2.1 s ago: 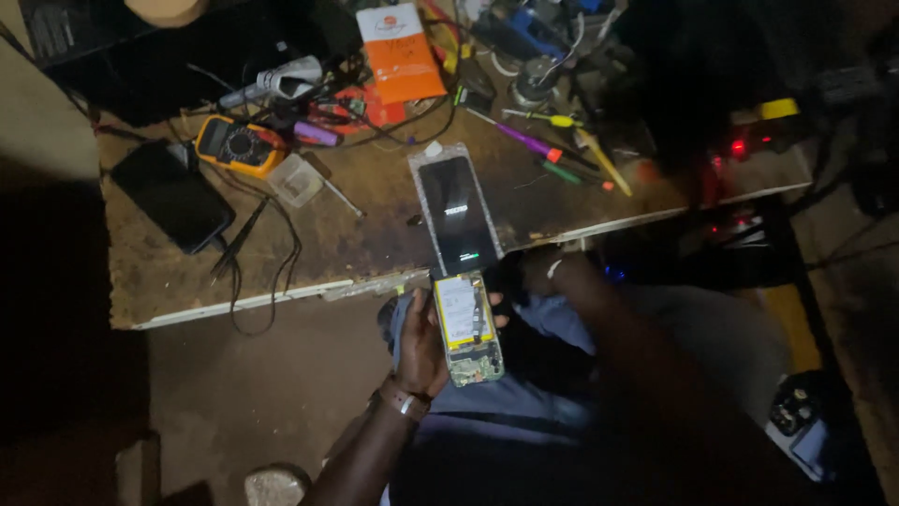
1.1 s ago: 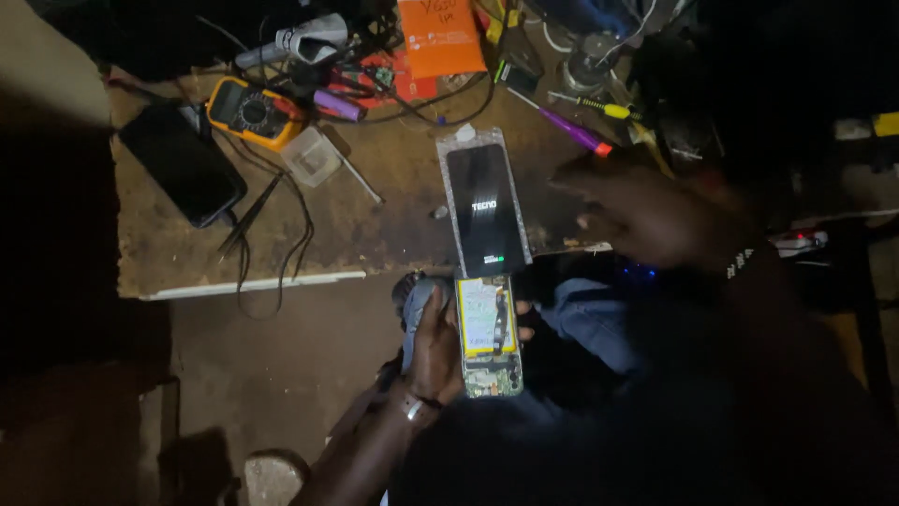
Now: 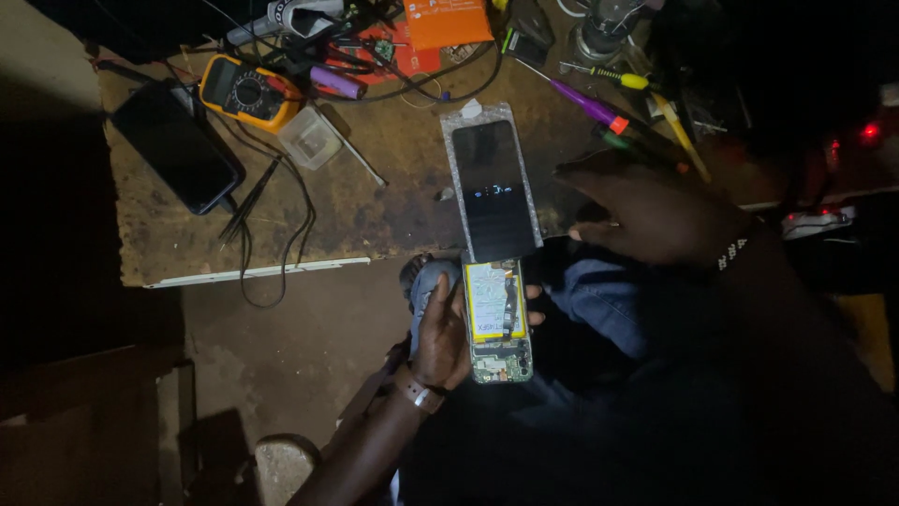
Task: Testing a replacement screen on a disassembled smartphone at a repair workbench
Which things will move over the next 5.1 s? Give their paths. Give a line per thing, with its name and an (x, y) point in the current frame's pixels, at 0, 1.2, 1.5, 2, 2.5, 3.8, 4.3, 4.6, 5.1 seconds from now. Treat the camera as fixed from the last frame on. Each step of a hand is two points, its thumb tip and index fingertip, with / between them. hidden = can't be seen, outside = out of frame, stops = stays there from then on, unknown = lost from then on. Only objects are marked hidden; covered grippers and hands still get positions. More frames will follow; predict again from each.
left hand: (442, 278)/(502, 266) (444, 274)/(513, 272) (445, 275)/(514, 274) (446, 274)/(511, 271) (436, 271)/(494, 282) (426, 276)/(507, 274) (428, 276)/(500, 266) (431, 278)/(495, 261) (431, 279)/(501, 267)
right hand: (569, 217)/(555, 183) (612, 216)/(602, 197) (616, 219)/(597, 203) (598, 243)/(579, 223) (613, 234)/(589, 231) (611, 255)/(586, 244) (612, 250)/(588, 239) (606, 243)/(589, 233) (601, 247)/(583, 230)

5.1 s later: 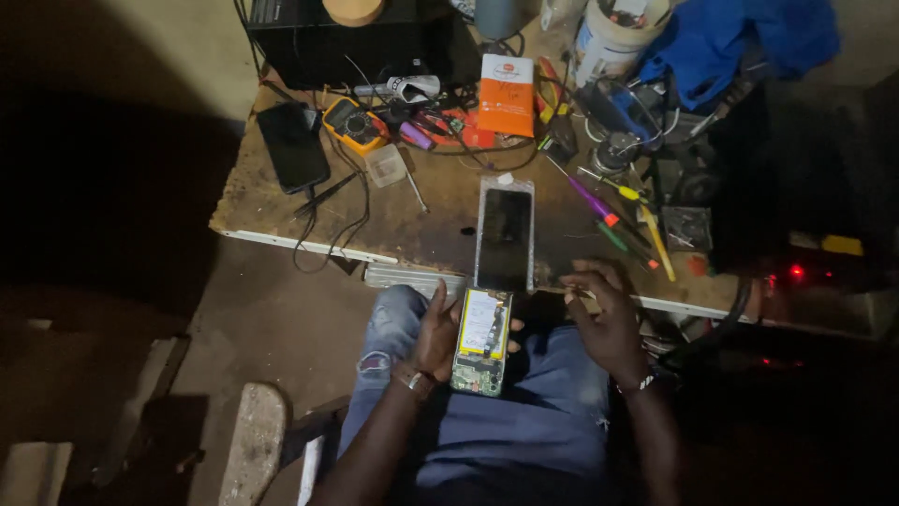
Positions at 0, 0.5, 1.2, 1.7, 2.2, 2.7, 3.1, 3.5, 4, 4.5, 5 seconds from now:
opened smartphone body with yellow-edged battery: (482, 340) (487, 339) (484, 333) (483, 337) (483, 347) (484, 349) (487, 349) (489, 349) (491, 357) stops
left hand: (442, 282)/(496, 291) (450, 281)/(489, 303) (442, 275)/(497, 291) (448, 274)/(500, 289) (446, 294)/(497, 311) (462, 296)/(507, 314) (473, 301)/(507, 313) (464, 300)/(508, 313) (463, 306)/(513, 324) stops
right hand: (573, 284)/(563, 269) (561, 263)/(560, 250) (568, 259)/(561, 250) (567, 265)/(558, 256) (560, 268)/(554, 262) (552, 277)/(548, 268) (550, 279)/(546, 271) (551, 272)/(546, 255) (535, 267)/(519, 251) (535, 264)/(521, 247) (563, 248)/(542, 236)

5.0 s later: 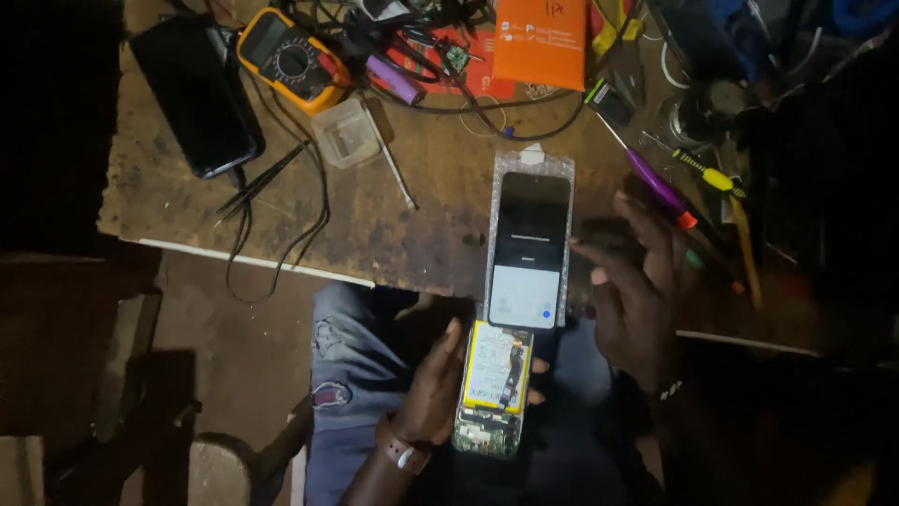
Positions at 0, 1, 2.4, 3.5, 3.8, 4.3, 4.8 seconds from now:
right hand: (604, 268)/(573, 242) (563, 279)/(539, 253) (569, 357)/(547, 332) (569, 343)/(538, 328) (567, 344)/(542, 330) (566, 345)/(543, 330) (534, 343)/(522, 297)

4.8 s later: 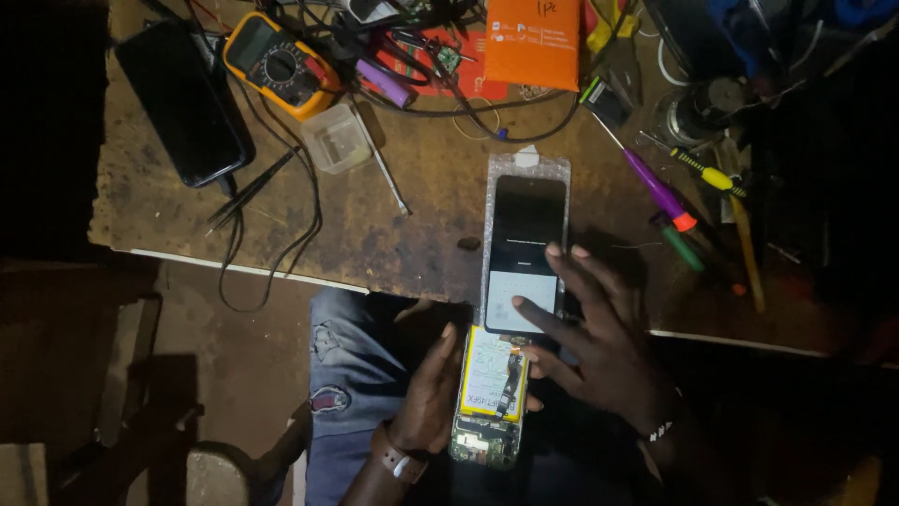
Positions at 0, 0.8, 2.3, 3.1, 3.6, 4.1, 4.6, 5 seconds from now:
opened smartphone body with yellow-edged battery: (492, 398) (490, 398) (488, 395) (486, 394) (484, 396) (482, 398) (472, 381) (469, 354)
left hand: (448, 329)/(522, 334) (446, 330)/(524, 341) (446, 327)/(523, 339) (444, 326)/(521, 337) (444, 326)/(521, 335) (458, 340)/(514, 333) (462, 329)/(493, 318) (450, 304)/(467, 285)
right hand: (529, 346)/(516, 299) (545, 334)/(530, 300) (582, 319)/(567, 303) (577, 316)/(564, 301) (537, 341)/(526, 293) (556, 333)/(550, 290) (583, 356)/(574, 337) (535, 334)/(523, 307)

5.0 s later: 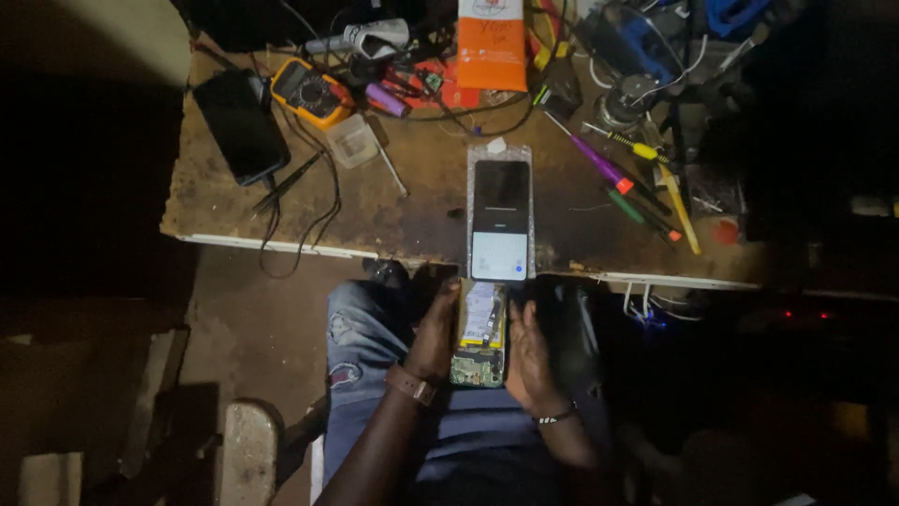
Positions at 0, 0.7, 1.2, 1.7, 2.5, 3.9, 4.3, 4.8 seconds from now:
opened smartphone body with yellow-edged battery: (480, 333) (488, 315) (486, 315) (483, 323) stops
left hand: (460, 283)/(474, 271) (458, 256)/(445, 222) (506, 233)/(489, 171) (404, 319)/(417, 314) (511, 298)/(516, 230) (499, 287)/(511, 246) (505, 294)/(509, 227) (510, 289)/(508, 221)
right hand: (537, 312)/(526, 297) (525, 305)/(513, 272) (531, 300)/(505, 274) (527, 312)/(512, 305) (529, 307)/(496, 279) stops

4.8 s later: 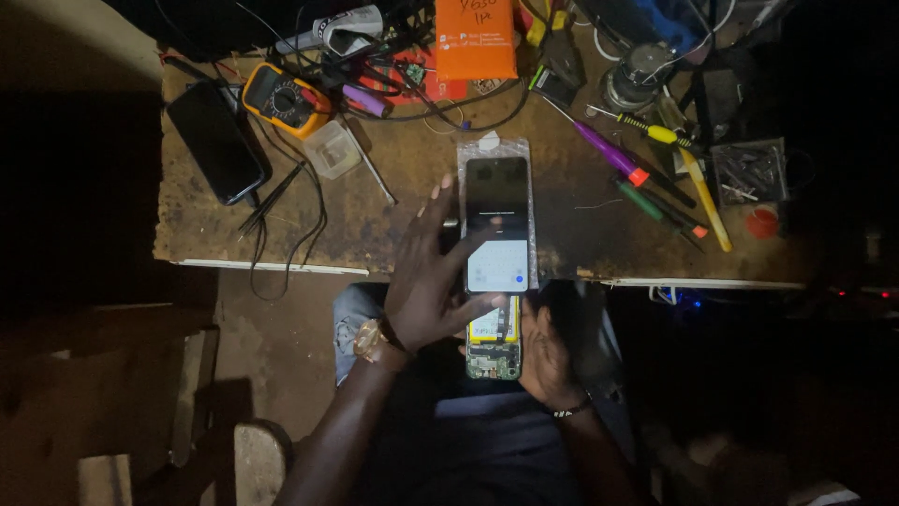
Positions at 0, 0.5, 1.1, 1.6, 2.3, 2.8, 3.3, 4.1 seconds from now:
opened smartphone body with yellow-edged battery: (493, 329) (495, 327) (498, 338) (505, 345) stops
left hand: (509, 300)/(502, 225) (505, 303)/(498, 225) (465, 292)/(502, 291) (472, 300)/(523, 303) (490, 309)/(509, 297) (513, 312)/(506, 282) (500, 312)/(513, 295) (505, 312)/(509, 285)
right hand: (547, 309)/(501, 280) (546, 311)/(508, 284) (521, 324)/(526, 302) (538, 338)/(532, 316) (555, 336)/(550, 335) (532, 344)/(530, 343) stops

